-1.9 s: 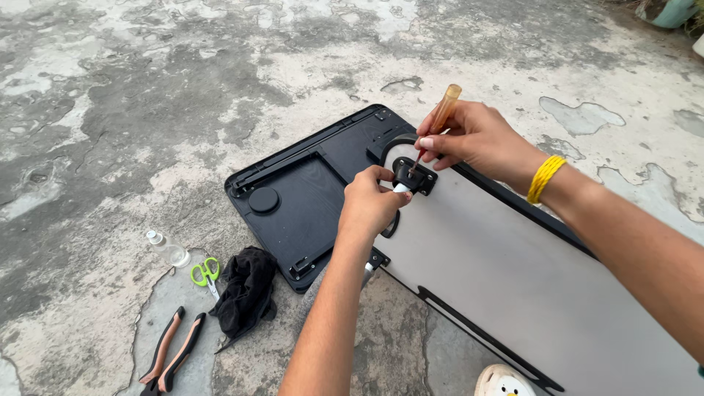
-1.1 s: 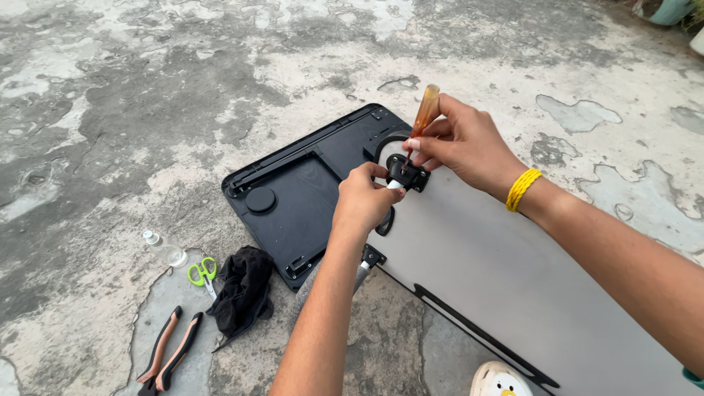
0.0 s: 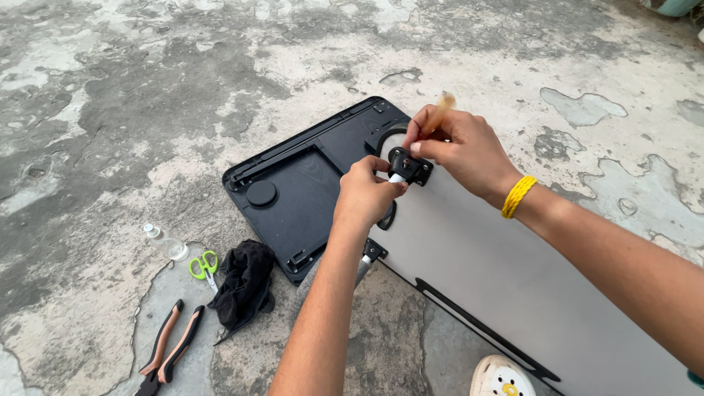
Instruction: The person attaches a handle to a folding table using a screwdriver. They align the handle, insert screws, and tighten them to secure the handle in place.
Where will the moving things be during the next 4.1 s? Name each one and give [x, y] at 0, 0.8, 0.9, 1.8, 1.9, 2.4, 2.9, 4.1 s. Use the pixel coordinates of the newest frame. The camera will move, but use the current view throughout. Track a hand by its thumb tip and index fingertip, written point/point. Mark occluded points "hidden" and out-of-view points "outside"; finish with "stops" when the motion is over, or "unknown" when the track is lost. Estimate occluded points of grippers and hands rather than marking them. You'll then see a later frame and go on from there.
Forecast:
amber-handled screwdriver with red shaft: [430, 124] [449, 124] [449, 124] [438, 119] [441, 128] [437, 118] [446, 126] [422, 125]
left hand: [405, 188]/[386, 169] [403, 188]/[385, 169] [403, 189]/[385, 170] [405, 189]/[386, 170] [408, 187]/[388, 168] [423, 156]/[411, 147] [422, 146]/[413, 148] [411, 164]/[402, 165]
right hand: [415, 147]/[412, 149] [438, 119]/[455, 114] [437, 119]/[454, 113] [422, 122]/[448, 115] [414, 113]/[442, 129] [409, 119]/[445, 118] [409, 129]/[446, 132] [401, 128]/[427, 135]

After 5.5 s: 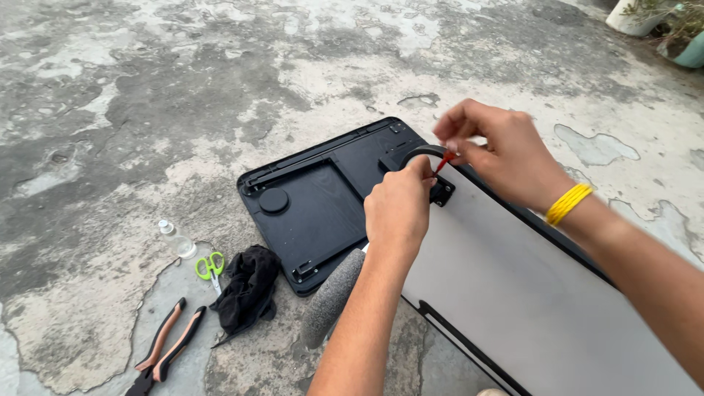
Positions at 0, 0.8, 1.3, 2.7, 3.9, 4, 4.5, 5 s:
amber-handled screwdriver with red shaft: [453, 152] [460, 165] [448, 173] [464, 167] [462, 161] [465, 159] [467, 169] [450, 164]
grey folding table with black rim and tubular leg: [531, 297] [536, 303] [543, 306] [534, 301] [537, 304] [540, 303] [547, 311] [548, 313]
left hand: [433, 176]/[424, 184] [414, 189]/[403, 185] [413, 196]/[408, 189] [417, 199]/[415, 194] [414, 197]/[412, 188] [411, 199]/[410, 187] [410, 201]/[410, 185] [415, 195]/[407, 185]
right hand: [451, 138]/[440, 130] [460, 171]/[466, 160] [444, 177]/[472, 163] [463, 175]/[470, 163] [464, 154]/[468, 152] [470, 155]/[475, 152] [473, 166]/[473, 159] [455, 153]/[461, 157]

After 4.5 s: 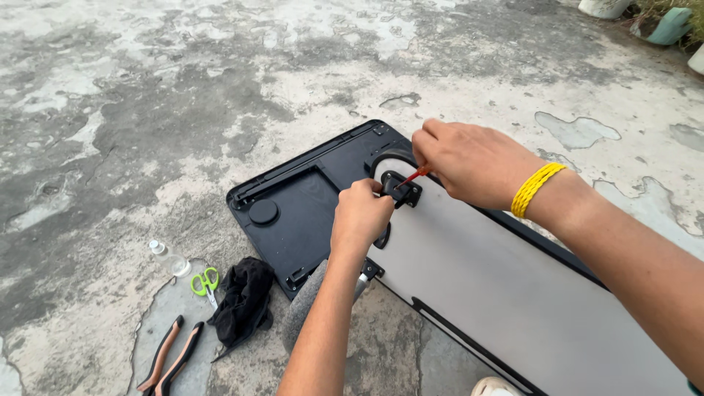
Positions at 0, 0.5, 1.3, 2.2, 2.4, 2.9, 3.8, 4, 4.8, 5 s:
amber-handled screwdriver with red shaft: [426, 169] [411, 166] [407, 173] [409, 173] [399, 174] [400, 173] [400, 185] [410, 186] [437, 226] [411, 248]
grey folding table with black rim and tubular leg: [515, 296] [516, 297] [516, 297] [518, 302] [513, 302] [515, 304] [508, 303] [510, 304] [516, 334] [510, 347]
left hand: [381, 204]/[381, 189] [385, 197]/[379, 189] [383, 201]/[379, 192] [382, 206]/[376, 196] [382, 205]/[376, 195] [382, 205]/[375, 194] [382, 204]/[374, 195] [382, 205]/[374, 194] [361, 236]/[350, 222] [348, 239]/[338, 228]
right hand: [431, 166]/[430, 160] [414, 156]/[421, 159] [409, 173]/[419, 164] [408, 178]/[423, 165] [397, 168]/[409, 154] [412, 167]/[408, 158] [408, 185]/[426, 167] [406, 176]/[444, 177] [430, 232]/[427, 226] [409, 254]/[408, 252]

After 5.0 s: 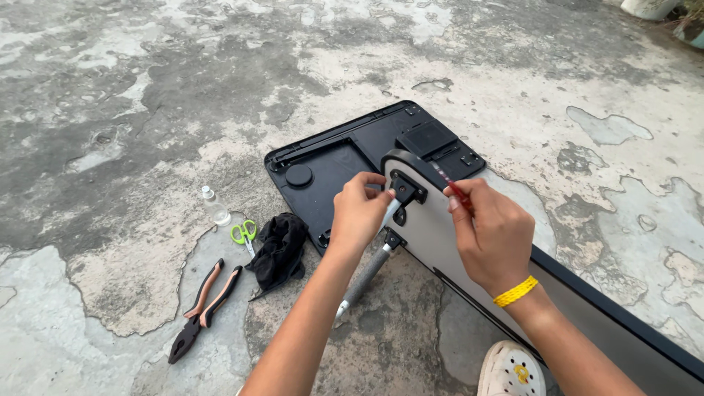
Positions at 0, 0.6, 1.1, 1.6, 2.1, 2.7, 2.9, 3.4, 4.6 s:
amber-handled screwdriver with red shaft: [458, 191] [410, 208] [410, 208] [421, 173] [475, 178] [457, 193] [456, 189] [445, 208] [430, 199]
grey folding table with black rim and tubular leg: [536, 293] [512, 296] [507, 290] [525, 285] [537, 255] [542, 230] [539, 229] [535, 236] [527, 238]
left hand: [393, 189]/[382, 180] [359, 161]/[387, 176] [368, 172]/[388, 184] [381, 167]/[385, 188] [410, 207]/[426, 159] [424, 190]/[445, 140] [423, 190]/[440, 145] [422, 206]/[406, 174] [411, 198]/[406, 191]
right hand: [455, 196]/[454, 194] [387, 212]/[395, 201] [395, 224]/[406, 221] [407, 183]/[415, 181] [455, 176]/[454, 179] [438, 176]/[432, 189] [437, 167]/[424, 174] [445, 190]/[435, 190] [440, 178]/[427, 180]

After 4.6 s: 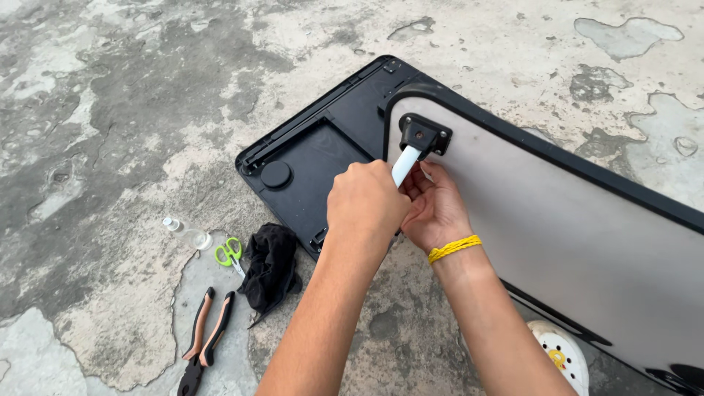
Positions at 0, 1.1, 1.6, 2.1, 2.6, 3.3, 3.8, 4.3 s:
grey folding table with black rim and tubular leg: [544, 227] [547, 261] [536, 262] [550, 238] [551, 225] [549, 222] [540, 216] [538, 216]
left hand: [393, 198]/[386, 188] [383, 163]/[346, 178] [302, 154]/[284, 128] [396, 198]/[385, 179] [404, 169]/[415, 129] [401, 175]/[418, 129] [403, 169]/[418, 128] [405, 165]/[417, 126]
right hand: [426, 160]/[412, 164] [409, 177]/[404, 181] [404, 171]/[395, 171] [415, 169]/[408, 164] [421, 162]/[422, 150] [419, 159]/[410, 155] [420, 153]/[401, 149] [423, 156]/[412, 156]

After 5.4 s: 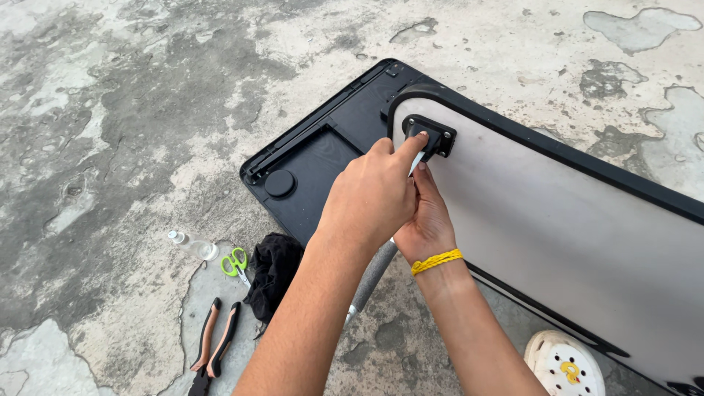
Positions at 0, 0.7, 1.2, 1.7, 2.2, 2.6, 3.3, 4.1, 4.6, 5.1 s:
right hand: [423, 164]/[408, 157] [417, 163]/[416, 152] [421, 156]/[400, 153] [430, 163]/[421, 161] [423, 163]/[415, 153] [427, 160]/[402, 154] [428, 161]/[405, 155] [417, 176]/[408, 158] [418, 176]/[422, 157] [414, 191]/[424, 165]

